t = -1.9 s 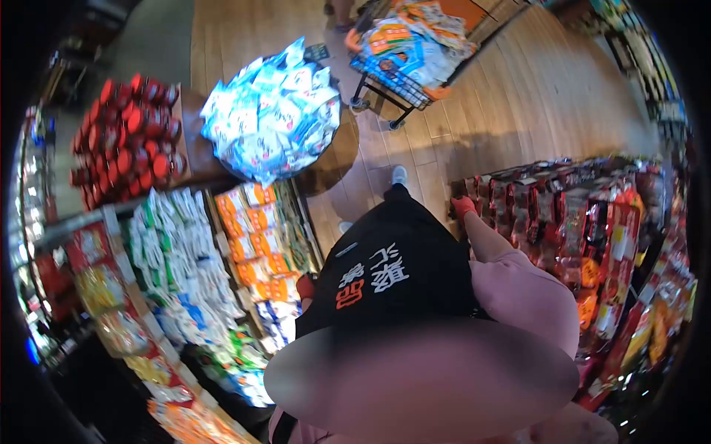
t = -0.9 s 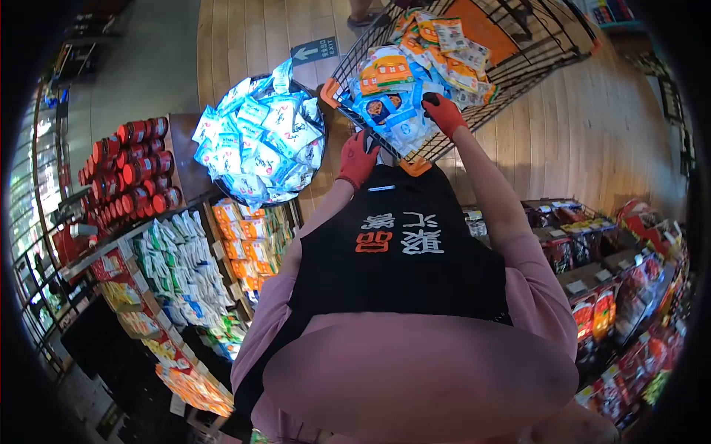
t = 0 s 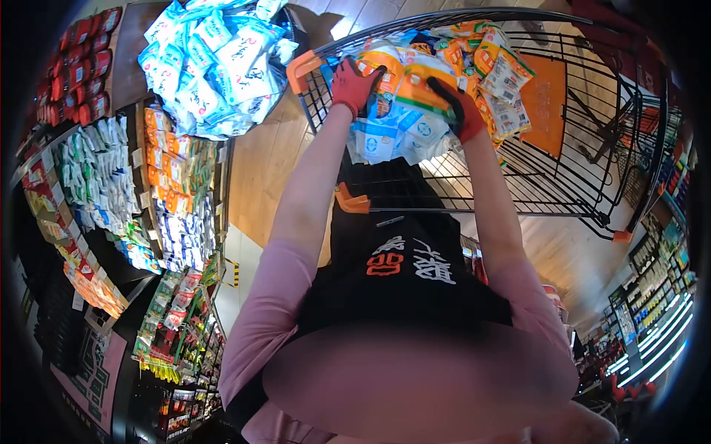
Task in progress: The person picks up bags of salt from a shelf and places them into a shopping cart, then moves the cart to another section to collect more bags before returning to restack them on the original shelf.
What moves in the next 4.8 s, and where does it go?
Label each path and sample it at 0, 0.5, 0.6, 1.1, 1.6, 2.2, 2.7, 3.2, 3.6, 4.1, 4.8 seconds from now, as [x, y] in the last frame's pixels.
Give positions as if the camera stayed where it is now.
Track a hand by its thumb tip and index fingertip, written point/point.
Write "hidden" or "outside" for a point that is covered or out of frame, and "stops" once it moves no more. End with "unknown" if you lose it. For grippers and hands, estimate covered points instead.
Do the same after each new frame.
orange and white salt bag: [378, 69] [396, 76] [405, 88] [424, 147] [430, 152] [410, 153] [406, 176] [389, 175] [392, 171] [377, 144] [394, 155]
orange and white salt bag: [428, 83] [451, 117] [447, 114] [429, 190] [441, 206] [424, 202] hidden hidden hidden hidden hidden
orange and white salt bag: hidden hidden hidden hidden hidden hidden hidden [462, 61] [455, 55] [412, 130] [444, 160]
left hand: [382, 75]/[348, 60] [411, 84]/[403, 83] [415, 101]/[412, 95] [393, 124]/[417, 125] [378, 121]/[406, 114] [386, 166]/[398, 144] [382, 173]/[390, 163] [369, 174]/[375, 162] [374, 160]/[379, 151] [380, 132]/[394, 119] [369, 130]/[390, 121]
right hand: [439, 93]/[432, 83] [459, 130]/[458, 117] [452, 133]/[453, 115] [444, 176]/[439, 147] [458, 183]/[456, 158] [434, 172]/[444, 154] [432, 145]/[430, 136] [454, 83]/[468, 76] [435, 51]/[455, 42] [433, 180]/[419, 161] [441, 139]/[453, 122]

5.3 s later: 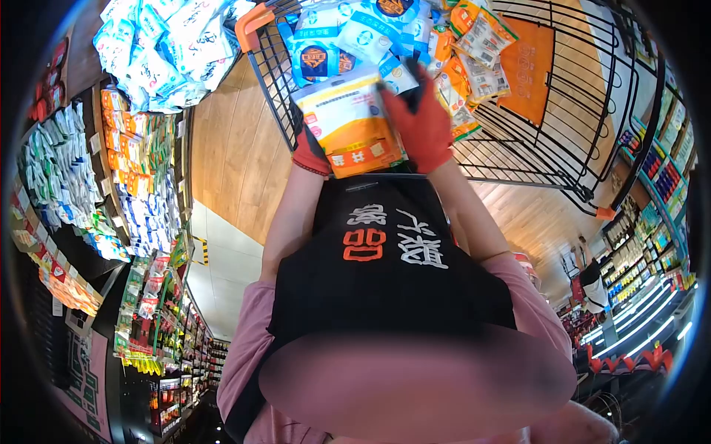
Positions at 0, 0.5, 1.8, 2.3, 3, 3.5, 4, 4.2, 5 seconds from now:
orange and white salt bag: [453, 91] [451, 86] hidden hidden [337, 94] [321, 152] [182, 211] [157, 231] hidden
orange and white salt bag: hidden hidden [455, 56] [449, 46] [377, 123] [350, 188] [197, 230] [164, 237] [123, 192]
right hand: [386, 94]/[423, 68] [432, 90]/[444, 75] [412, 84]/[435, 55] [434, 42]/[455, 42] [429, 152]/[431, 107] [397, 183]/[379, 142] [199, 213]/[199, 198] [165, 218]/[169, 209] [114, 188]/[117, 179]

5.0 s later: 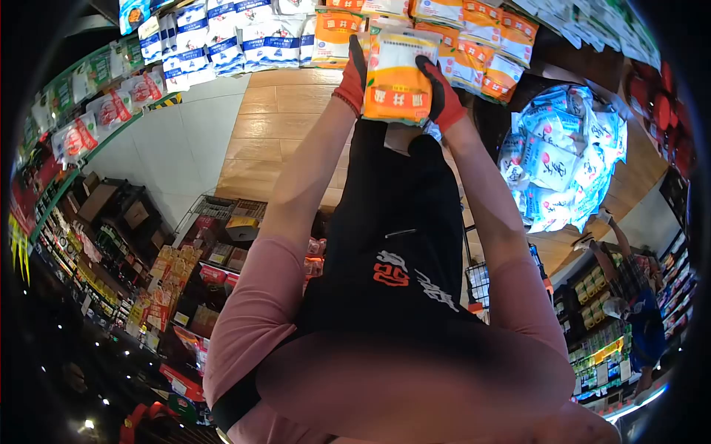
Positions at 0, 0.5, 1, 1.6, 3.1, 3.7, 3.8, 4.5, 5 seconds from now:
orange and white salt bag: [400, 78] [391, 45] [387, 39] [385, 41] [413, 51] [403, 42] [402, 43] hidden hidden
small stack of orange salt bags: hidden hidden hidden [494, 86] [505, 70] [512, 81] [512, 81] hidden hidden
left hand: [363, 40]/[392, 44] [370, 34]/[359, 27] [376, 40]/[370, 36] [396, 51]/[358, 35] [425, 53]/[416, 43] [415, 79]/[407, 51] [374, 102]/[371, 75] [403, 192]/[401, 184] [502, 312]/[510, 309]
right hand: [422, 65]/[418, 52] [385, 49]/[410, 37] [385, 47]/[394, 39] [496, 93]/[497, 83] [494, 76]/[505, 57] [481, 177]/[493, 170] [459, 220]/[466, 217] [424, 309]/[423, 305] [465, 356]/[466, 353]

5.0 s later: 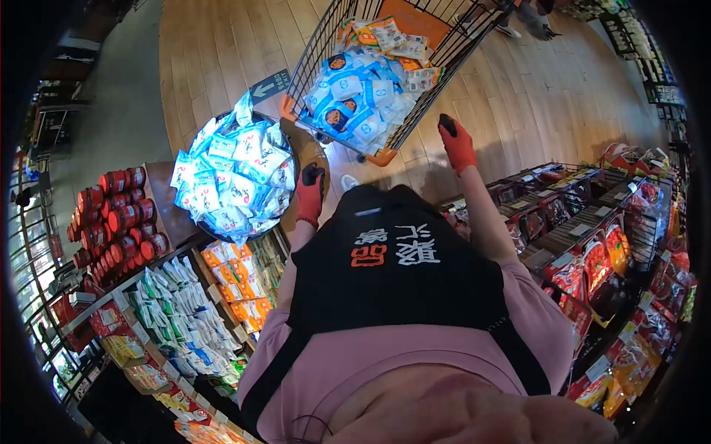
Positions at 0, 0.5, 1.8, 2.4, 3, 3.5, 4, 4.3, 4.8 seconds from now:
black wire shopping cart with orange corners: [383, 72] [398, 72] [410, 49] stops
orange and white salt bag: [422, 80] [422, 80] [404, 82] [414, 114] [425, 121] [417, 115] [406, 117] hidden hidden
orange and white salt bag: hidden hidden [382, 31] [382, 31] [383, 39] [386, 39] [401, 60] [408, 60] [397, 84]
left hand: [321, 175]/[314, 166] [351, 140]/[342, 135] [391, 79]/[394, 76] [403, 62]/[404, 56] [406, 82]/[401, 80] [401, 81]/[397, 81] [397, 74]/[388, 69] [381, 74]/[383, 61] [382, 90]/[376, 87]
right hand: [442, 127]/[447, 119] [421, 78]/[421, 61] [414, 40]/[406, 45] [408, 58]/[409, 55] [379, 33]/[368, 23] [380, 34]/[372, 32] [412, 44]/[389, 38] [393, 48]/[387, 53] [405, 52]/[389, 39]

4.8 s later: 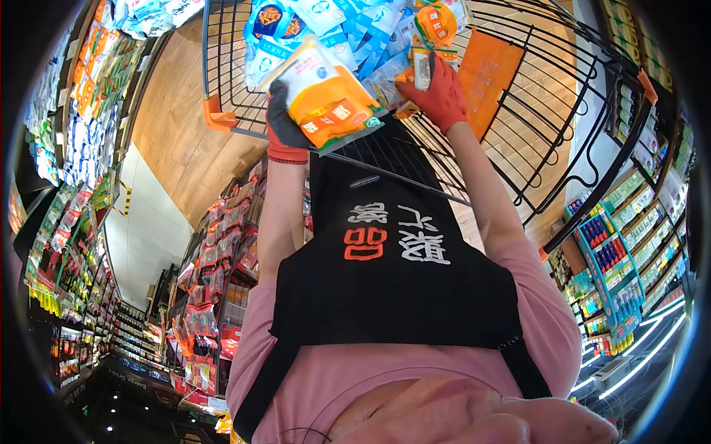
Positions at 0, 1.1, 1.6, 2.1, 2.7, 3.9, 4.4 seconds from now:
orange and white salt bag: [428, 71] [334, 71] [300, 75] [302, 72] hidden hidden hidden
orange and white salt bag: hidden [410, 77] [404, 89] [406, 63] [309, 68] [291, 77] hidden
orange and white salt bag: hidden hidden hidden hidden hidden [393, 72] [302, 96]
left hand: [280, 88]/[298, 68] [290, 69]/[314, 51] [261, 77]/[278, 60] [263, 72]/[278, 56] [280, 64]/[299, 46] [245, 80]/[266, 59] [275, 69]/[299, 54]
right hand: [403, 86]/[427, 56] [359, 95]/[357, 87] [420, 96]/[418, 89] [427, 77]/[422, 61] [338, 84]/[360, 72] [407, 86]/[403, 70] [304, 123]/[344, 88]

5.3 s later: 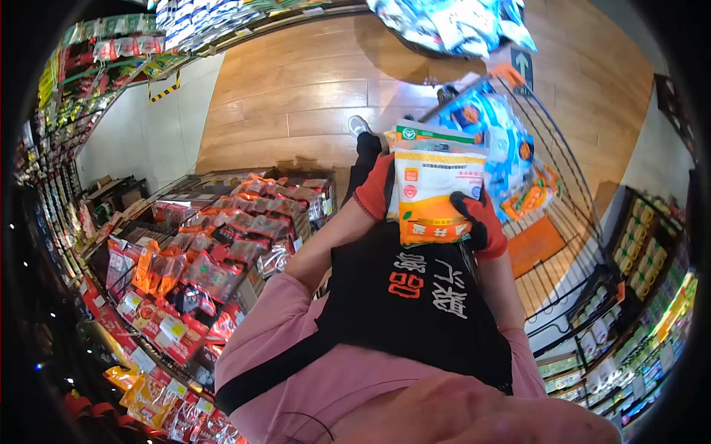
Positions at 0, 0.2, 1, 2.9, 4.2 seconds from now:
orange and white salt bag: [440, 195] [324, 127] outside outside outside
left hand: [409, 144]/[437, 148] [291, 98]/[321, 89] outside outside outside
right hand: [454, 199]/[456, 166] [330, 122]/[339, 98] outside outside outside

